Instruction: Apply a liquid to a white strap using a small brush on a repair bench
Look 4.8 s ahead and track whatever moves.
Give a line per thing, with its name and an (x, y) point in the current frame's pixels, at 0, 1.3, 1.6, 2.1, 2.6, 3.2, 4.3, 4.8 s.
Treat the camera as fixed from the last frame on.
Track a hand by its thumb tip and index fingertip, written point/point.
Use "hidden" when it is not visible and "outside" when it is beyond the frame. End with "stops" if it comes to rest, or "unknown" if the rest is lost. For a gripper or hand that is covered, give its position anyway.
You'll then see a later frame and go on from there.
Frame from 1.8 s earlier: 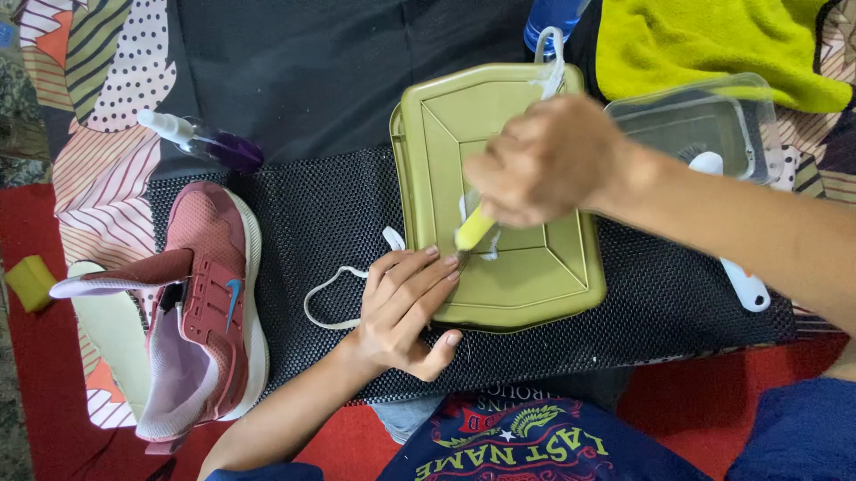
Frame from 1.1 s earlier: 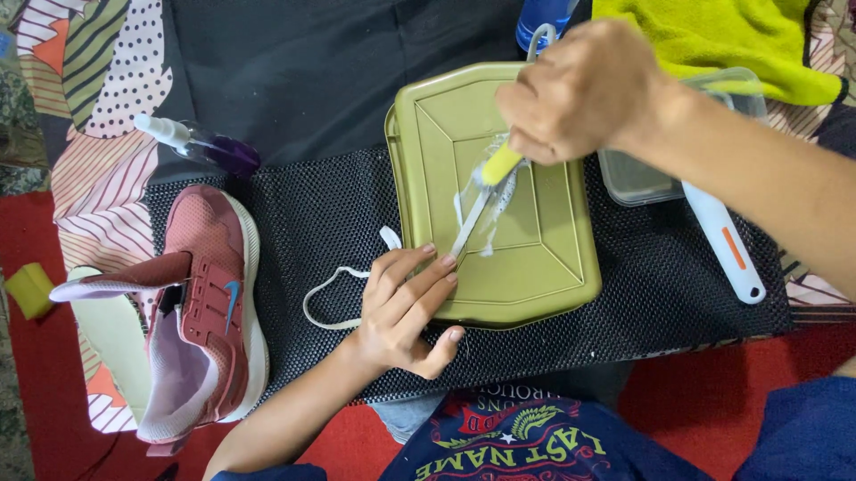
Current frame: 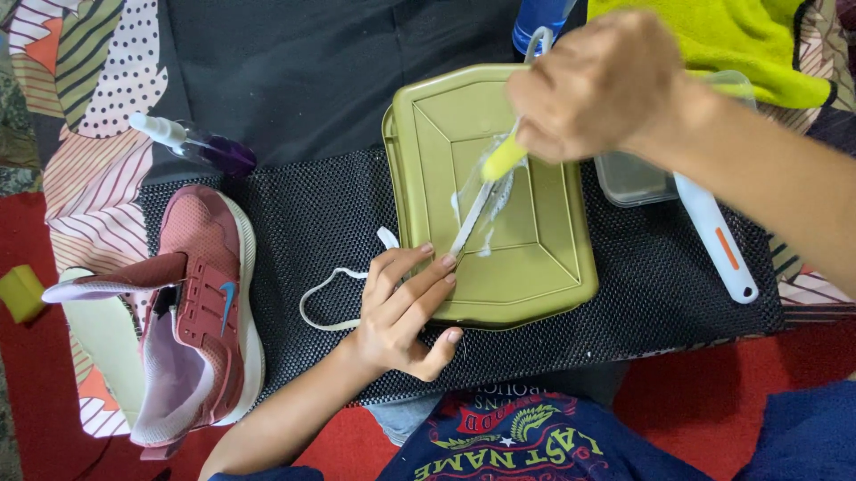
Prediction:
small yellow-handled brush: (507, 155) (474, 214) (500, 156) (507, 149) (514, 134) (526, 124) (722, 111) (701, 130)
white flat shoelace: (467, 227) (458, 248) (468, 226) (468, 225) (470, 223) (475, 219) (478, 202) (476, 210)
right hand: (517, 80)/(563, 104) (476, 163)/(508, 170) (512, 90)/(556, 107) (515, 74)/(563, 97) (521, 67)/(564, 84) (555, 50)/(579, 71) (765, 74)/(783, 93) (751, 68)/(775, 112)

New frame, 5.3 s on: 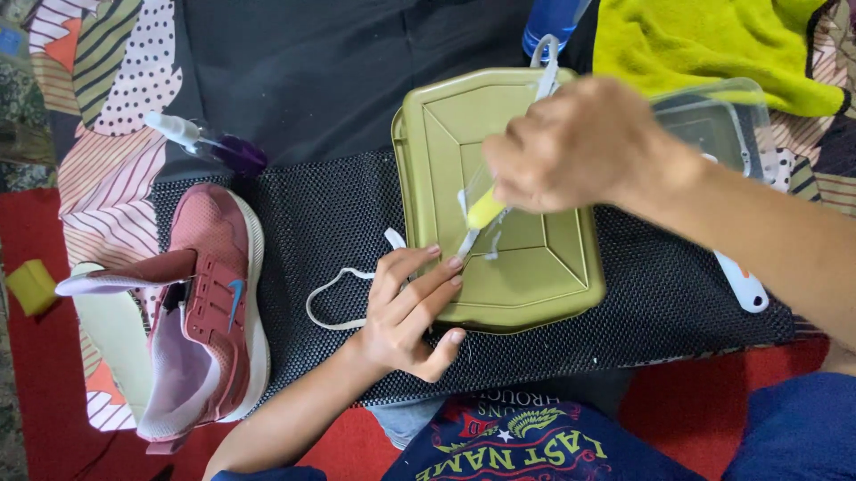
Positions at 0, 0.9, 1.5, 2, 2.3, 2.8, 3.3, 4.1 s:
small yellow-handled brush: (487, 207) (507, 173) (512, 160) (499, 183) (513, 157) (516, 160) (523, 141) (480, 226)
white flat shoelace: (467, 244) (473, 229) (474, 229) (473, 232) (474, 228) (475, 228) (478, 225) (462, 255)
right hand: (490, 148)/(541, 163) (508, 122)/(551, 133) (518, 96)/(560, 109) (505, 119)/(547, 134) (516, 97)/(549, 112) (526, 101)/(561, 117) (527, 82)/(570, 99) (480, 169)/(519, 174)

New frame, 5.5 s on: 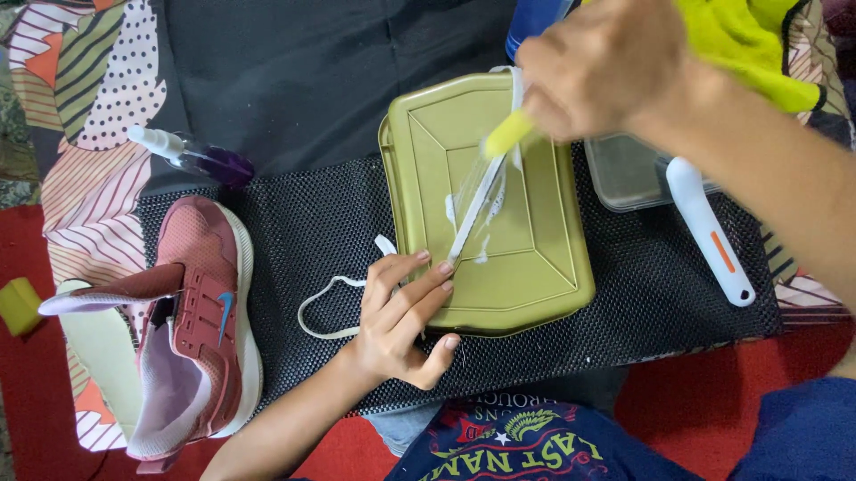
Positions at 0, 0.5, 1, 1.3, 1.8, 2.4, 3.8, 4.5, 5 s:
small yellow-handled brush: (511, 131) (539, 86) (548, 67) (474, 211) (462, 242) (474, 215) (525, 154) stops
white flat shoelace: (467, 226) (468, 223) (469, 223) (455, 247) (441, 270) (456, 250) (454, 235) (445, 246) (436, 241)
left hand: (459, 338)/(452, 284) (459, 338)/(452, 284) (457, 338)/(452, 286) (456, 338)/(449, 287) (456, 339)/(451, 287) (457, 337)/(452, 286) (448, 336)/(440, 286) (410, 296)/(406, 294) (402, 280)/(402, 289)
right hand: (522, 62)/(558, 77) (549, 26)/(582, 45) (571, 1)/(598, 24) (474, 157)/(506, 159) (457, 184)/(493, 188) (469, 164)/(505, 169) (540, 84)/(571, 104) (540, 77)/(566, 99) (536, 78)/(562, 97)

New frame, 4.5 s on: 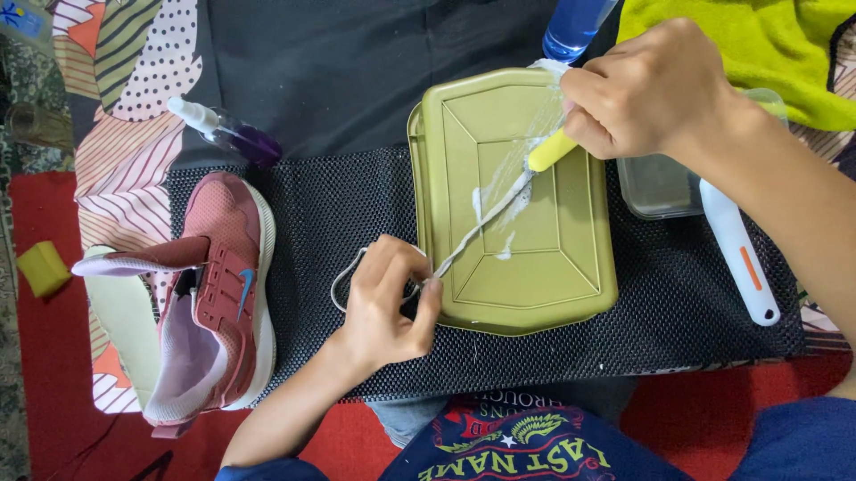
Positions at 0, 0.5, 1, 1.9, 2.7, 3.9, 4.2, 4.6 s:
small yellow-handled brush: (552, 148) (551, 148) (549, 148) (542, 154) (543, 155) (545, 150) (550, 139) (563, 127)
white flat shoelace: (469, 237) (460, 231) (459, 233) (472, 228) (488, 227) stops
left hand: (431, 284)/(428, 280) (424, 267)/(423, 276) (416, 262)/(417, 269) (455, 248)/(451, 213) (459, 265)/(468, 254) (448, 285)/(460, 260) (454, 296)/(467, 265) (462, 299)/(463, 271)
right hand: (577, 77)/(601, 100) (573, 77)/(598, 97) (573, 77)/(597, 98) (563, 83)/(593, 103) (561, 90)/(591, 105) (566, 83)/(595, 99) (570, 73)/(599, 87) (585, 56)/(615, 71)

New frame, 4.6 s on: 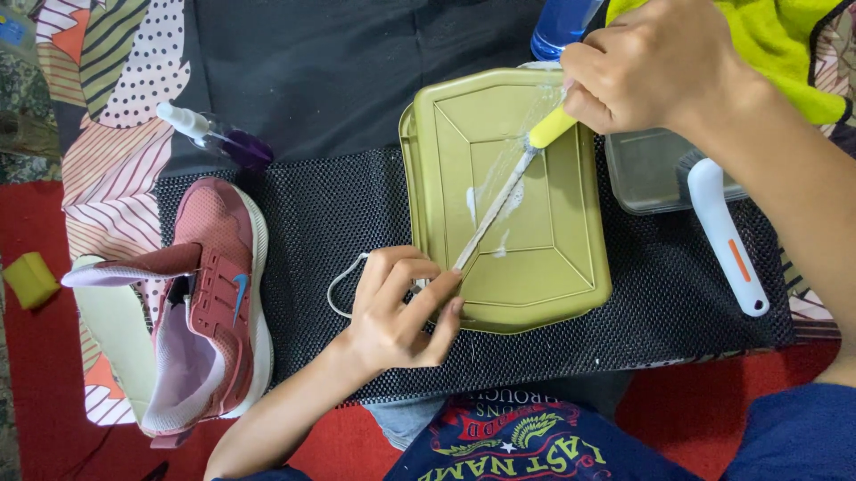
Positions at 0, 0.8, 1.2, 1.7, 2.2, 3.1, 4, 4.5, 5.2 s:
small yellow-handled brush: (554, 126) (550, 152) (526, 164) (512, 179) (517, 179) (487, 228) (519, 159) (524, 149) (486, 229)
white flat shoelace: (480, 232) (485, 230) (484, 231) (482, 232) (482, 233) (468, 255) (479, 233) (481, 231) (466, 254)
left hand: (458, 300)/(458, 272) (461, 329)/(467, 265) stops
right hand: (573, 55)/(603, 70) (570, 82)/(605, 96) (533, 106)/(574, 121) (514, 126)/(554, 138) (523, 124)/(558, 139) (500, 164)/(528, 182) (534, 95)/(576, 113) (537, 89)/(569, 89) (495, 169)/(530, 185)

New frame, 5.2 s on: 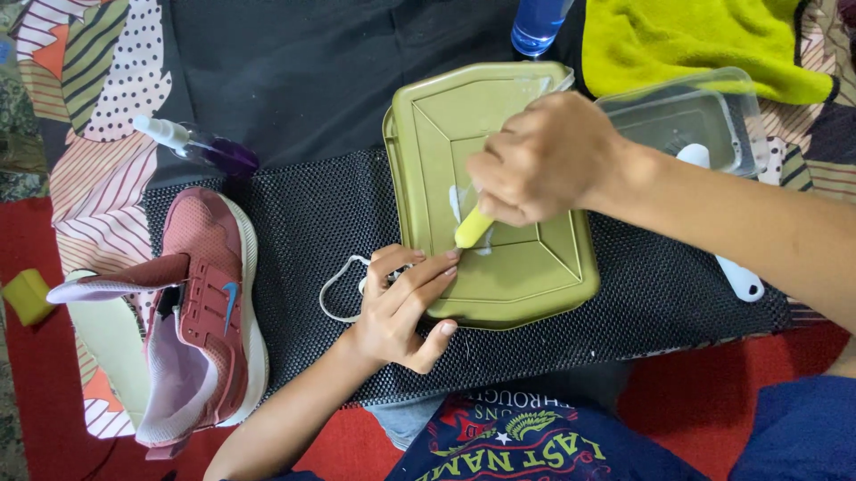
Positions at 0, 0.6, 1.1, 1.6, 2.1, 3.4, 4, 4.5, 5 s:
small yellow-handled brush: (475, 224) (486, 207) (485, 214) (477, 224) (468, 243) (604, 4) outside outside (486, 215)
white flat shoelace: (456, 251) (461, 247) (461, 249) (456, 254) (477, 267) (473, 233) (482, 218) (481, 220) (462, 254)
right hand: (482, 163)/(517, 177) (489, 155)/(528, 161) (479, 164)/(524, 170) (469, 181)/(514, 174) (458, 191)/(501, 190) (625, 5)/(658, 26) (557, 27)/(564, 19) (564, 10)/(597, 19) (504, 196)/(522, 187)

